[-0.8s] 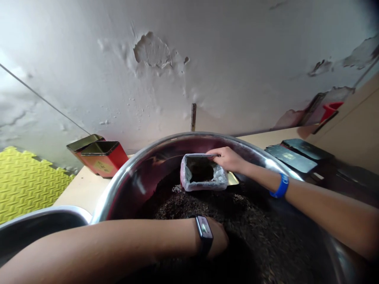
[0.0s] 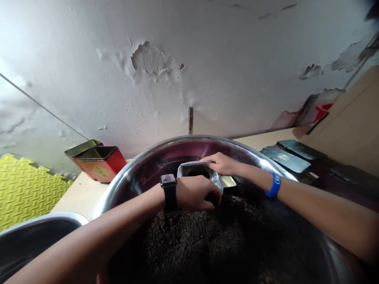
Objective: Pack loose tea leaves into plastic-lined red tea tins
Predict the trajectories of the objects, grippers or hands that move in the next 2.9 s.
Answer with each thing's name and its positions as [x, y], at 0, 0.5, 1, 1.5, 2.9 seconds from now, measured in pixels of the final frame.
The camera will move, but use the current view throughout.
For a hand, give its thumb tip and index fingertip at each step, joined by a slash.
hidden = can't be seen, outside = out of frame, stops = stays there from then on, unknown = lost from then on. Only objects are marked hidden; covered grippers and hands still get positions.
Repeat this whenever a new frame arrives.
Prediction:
red tea tin with plastic liner: [200, 175] [203, 184] [204, 185] stops
left hand: [214, 205]/[219, 206] [202, 184]/[206, 184] [202, 184]/[206, 184] [206, 186]/[206, 186] [213, 184]/[208, 184]

